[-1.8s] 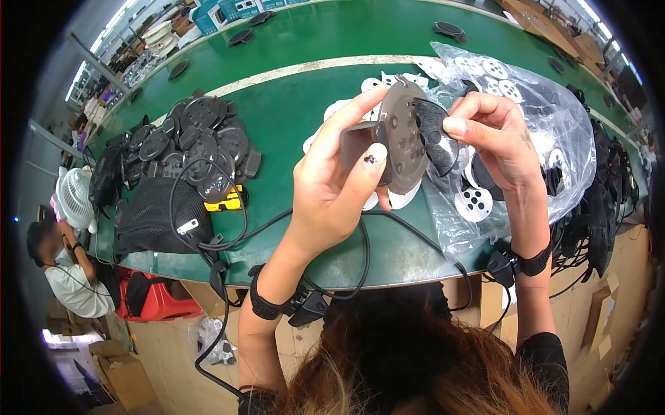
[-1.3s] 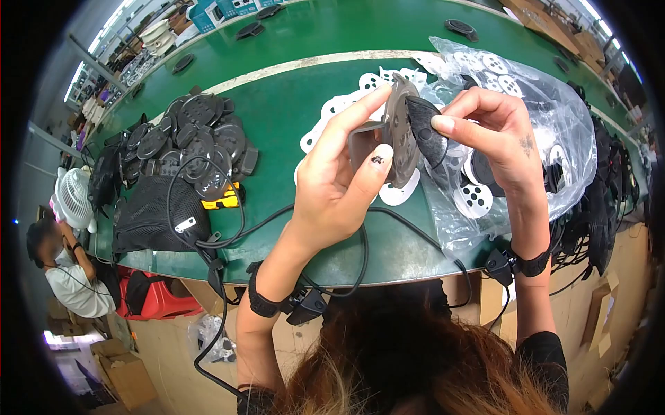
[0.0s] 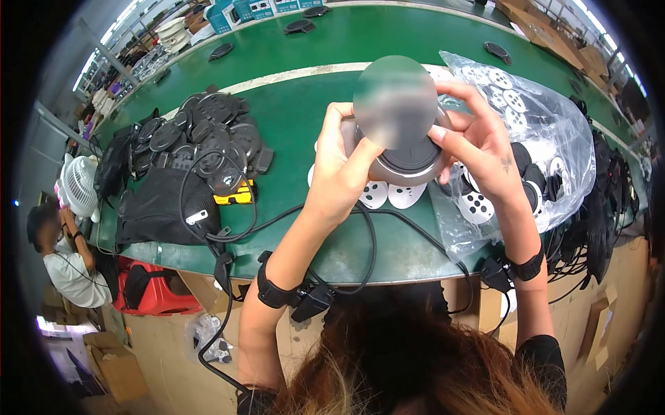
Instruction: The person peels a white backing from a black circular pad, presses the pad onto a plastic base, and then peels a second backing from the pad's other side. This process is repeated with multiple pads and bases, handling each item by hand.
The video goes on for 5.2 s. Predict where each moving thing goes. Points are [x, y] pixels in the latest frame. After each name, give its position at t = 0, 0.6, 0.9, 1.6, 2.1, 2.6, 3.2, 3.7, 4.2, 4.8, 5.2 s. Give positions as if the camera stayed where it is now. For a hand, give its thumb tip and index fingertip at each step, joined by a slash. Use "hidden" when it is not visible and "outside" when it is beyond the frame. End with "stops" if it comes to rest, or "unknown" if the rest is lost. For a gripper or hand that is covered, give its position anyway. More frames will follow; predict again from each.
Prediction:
smoky round plastic base: [403, 140] [388, 19] [388, 19] [388, 19] [388, 19] [388, 19] hidden hidden hidden hidden hidden
black circular pad: [409, 143] [387, 17] [387, 17] [387, 17] [387, 17] [387, 17] hidden hidden hidden hidden hidden
smoky round plastic base: hidden hidden hidden hidden [255, 127] [314, 198] [361, 223] [367, 230] [370, 232] [374, 232] [376, 232]
black circular pad: hidden hidden [473, 136] [468, 111] [458, 93] [418, 113] [413, 129] [413, 130] [412, 134] stops
white paper backing with holes: hidden hidden hidden hidden hidden [418, 113] [415, 129] stops
left hand: [386, 129]/[372, 112] [283, 145]/[263, 126] [343, 150]/[326, 127] [253, 151]/[246, 124] [235, 140]/[243, 115] [326, 113]/[358, 113] [402, 150]/[394, 154] [418, 159]/[404, 159] [417, 162]/[405, 162] [416, 160]/[405, 159] [418, 164]/[403, 166]
right hand: [439, 127]/[430, 88] [462, 71]/[455, 63] [466, 158]/[473, 131] [477, 105]/[476, 91] [485, 90]/[474, 84] [451, 137]/[458, 130] [431, 158]/[435, 138] [432, 171]/[432, 162] [433, 174]/[433, 160] [437, 174]/[430, 162] [436, 177]/[431, 168]

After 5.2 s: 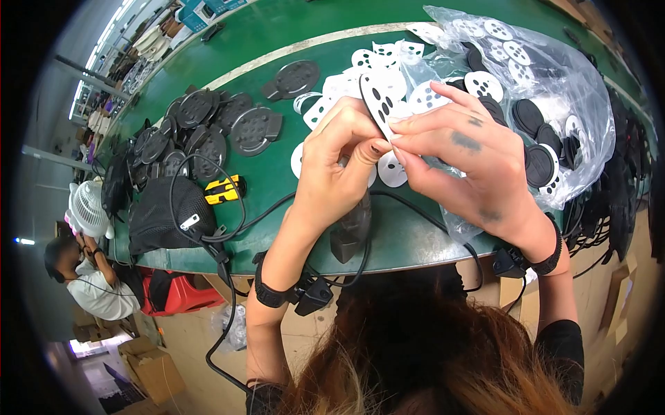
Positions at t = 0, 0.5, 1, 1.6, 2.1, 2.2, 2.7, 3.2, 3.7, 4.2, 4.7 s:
smoky round plastic base: [350, 226] [351, 226] [337, 221] [314, 229] [318, 244] [320, 243] [311, 213] [321, 175] [337, 117] [359, 137] [366, 138]
black circular pad: [376, 107] [376, 109] [380, 97] [386, 85] [441, 134] [439, 134] [424, 133] [364, 177] [394, 124] [404, 133] [402, 129]
white paper backing with holes: [381, 104] [383, 108] [421, 72] hidden hidden hidden hidden hidden hidden hidden hidden
left hand: [392, 140]/[376, 144] [384, 141]/[376, 135] [351, 125]/[347, 125] [331, 115]/[338, 113] [375, 142]/[393, 139] [383, 146]/[398, 150] [320, 101]/[342, 130] [289, 99]/[311, 107] [258, 100]/[343, 60] [290, 98]/[383, 83] [315, 106]/[384, 88]
right hand: [416, 153]/[405, 144] [414, 142]/[416, 130] [454, 69]/[448, 63] [423, 82]/[405, 76] [499, 157]/[383, 99] [499, 154]/[382, 94] [428, 119]/[427, 131] [387, 161]/[374, 165] [417, 113]/[400, 114] [421, 116]/[422, 121] [417, 114]/[424, 121]

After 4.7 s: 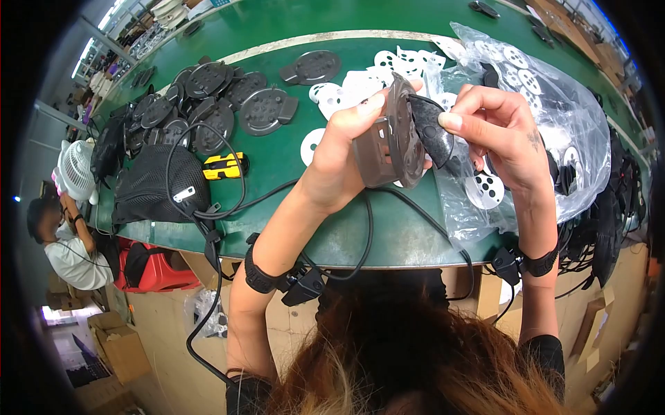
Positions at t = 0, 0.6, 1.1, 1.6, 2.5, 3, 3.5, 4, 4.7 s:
smoky round plastic base: [397, 133] [400, 133] [393, 125] [412, 145] [478, 13] stops
black circular pad: [431, 131] [429, 131] [408, 121] [417, 146] [479, 11] stops
smoky round plastic base: [266, 111] [266, 111] [266, 111] [266, 111] [274, 106] [293, 116] [270, 96] [384, 93] [424, 70]
left hand: [364, 90]/[418, 90] [366, 92]/[420, 94] [382, 111]/[418, 81] [395, 128]/[404, 90] [283, 128]/[264, 93] [307, 133]/[272, 102] [289, 94]/[245, 75] [375, 93]/[348, 55] [370, 86]/[351, 58]
right hand: [451, 119]/[453, 127] [449, 120]/[451, 127] [407, 152]/[432, 109] [447, 130]/[470, 149] [489, 63]/[446, 66] [442, 57]/[432, 44] [397, 28]/[389, 23] [433, 123]/[424, 103] [453, 146]/[435, 93]

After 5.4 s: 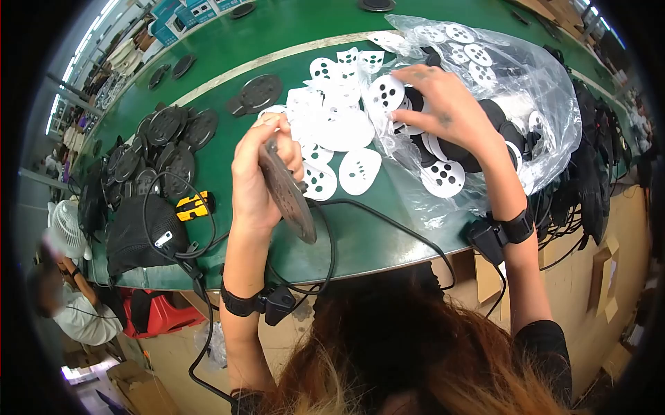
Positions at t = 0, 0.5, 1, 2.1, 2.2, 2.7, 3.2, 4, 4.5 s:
smoky round plastic base: [288, 192] [330, 219] [350, 222] [359, 218] [359, 219] [361, 216] [358, 212] [356, 194] [306, 189]
black circular pad: [387, 94] [344, 110] [350, 110] [343, 110] [345, 112] [346, 114] [346, 113] [354, 127] [303, 105]
white paper backing with holes: [387, 94] [344, 110] [353, 109] [348, 106] [350, 106] [351, 110] [351, 109] [361, 133] [367, 93]
left hand: [264, 123]/[281, 129] [319, 139]/[336, 130] [340, 147]/[352, 130] [345, 156]/[344, 124] [346, 157]/[346, 125] [349, 158]/[350, 126] [345, 158]/[344, 124] [345, 153]/[344, 140] [265, 128]/[270, 118]
right hand: [399, 114]/[402, 73] [378, 149]/[364, 79] [365, 142]/[366, 125] [371, 146]/[366, 131] [369, 147]/[366, 130] [371, 144]/[368, 131] [364, 147]/[365, 134] [368, 149]/[373, 140] [403, 98]/[401, 94]

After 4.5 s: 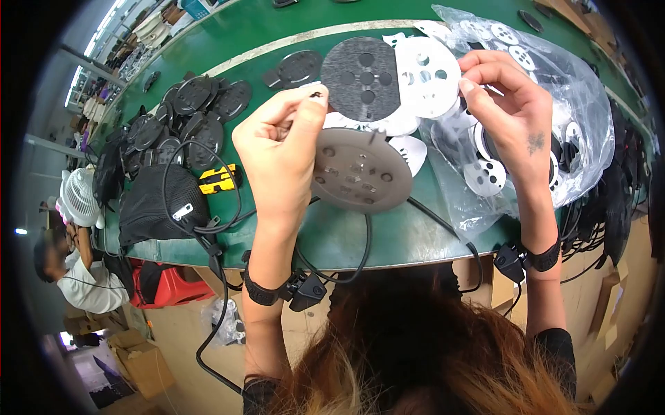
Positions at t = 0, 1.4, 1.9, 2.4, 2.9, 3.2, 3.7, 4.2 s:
smoky round plastic base: [359, 169] [358, 226] [369, 205] [360, 96] [378, 110] [384, 122] stops
black circular pad: [362, 79] [424, 96] [433, 83] [461, 61] [432, 105] [423, 119] [416, 120] [413, 123]
left hand: [319, 97]/[324, 88] [399, 132]/[422, 143] [340, 107]/[407, 116] [283, 95]/[328, 67] [340, 111]/[354, 78] [360, 127]/[373, 94] [368, 133]/[377, 98] [378, 136]/[386, 103]
right hand: [467, 88]/[464, 84] [418, 140]/[454, 52] [446, 120]/[457, 59] [487, 84]/[482, 71] [461, 111]/[456, 100] [452, 122]/[447, 108] [447, 123]/[444, 111] [441, 126]/[442, 117]

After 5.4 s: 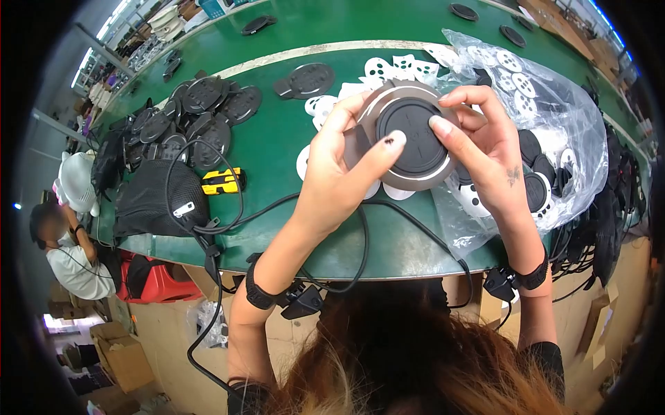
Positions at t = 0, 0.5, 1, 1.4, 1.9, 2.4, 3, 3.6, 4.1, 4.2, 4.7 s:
smoky round plastic base: [407, 138] [412, 80] outside stops
black circular pad: [412, 138] [414, 74] outside stops
smoky round plastic base: [308, 80] [308, 80] [302, 82] [311, 84] [323, 58] [348, 128] [372, 213] [394, 212] [400, 208] [399, 208] [346, 189]
black circular pad: hidden hidden hidden hidden hidden [467, 72] [428, 94] [409, 104] [412, 114] [412, 116] [387, 75]
white paper backing with holes: hidden hidden hidden hidden hidden [467, 72] [429, 95] [415, 102] [416, 114] [417, 115] [472, 66]
left hand: [392, 135]/[384, 94] [306, 98]/[310, 80] [297, 111]/[278, 91] [296, 88]/[275, 86] [297, 65]/[291, 62] [315, 83]/[334, 83] [399, 127]/[405, 121] [405, 139]/[409, 130] [402, 147]/[408, 134] [401, 146]/[407, 133] [339, 96]/[351, 95]
right hand: [444, 124]/[439, 109] [450, 64]/[434, 61] [481, 108]/[488, 99] [477, 157]/[485, 122] [471, 100]/[473, 99] [495, 78]/[483, 71] [442, 125]/[449, 96] [434, 143]/[437, 124] [435, 144]/[437, 132] [434, 141]/[437, 130] [494, 74]/[486, 70]

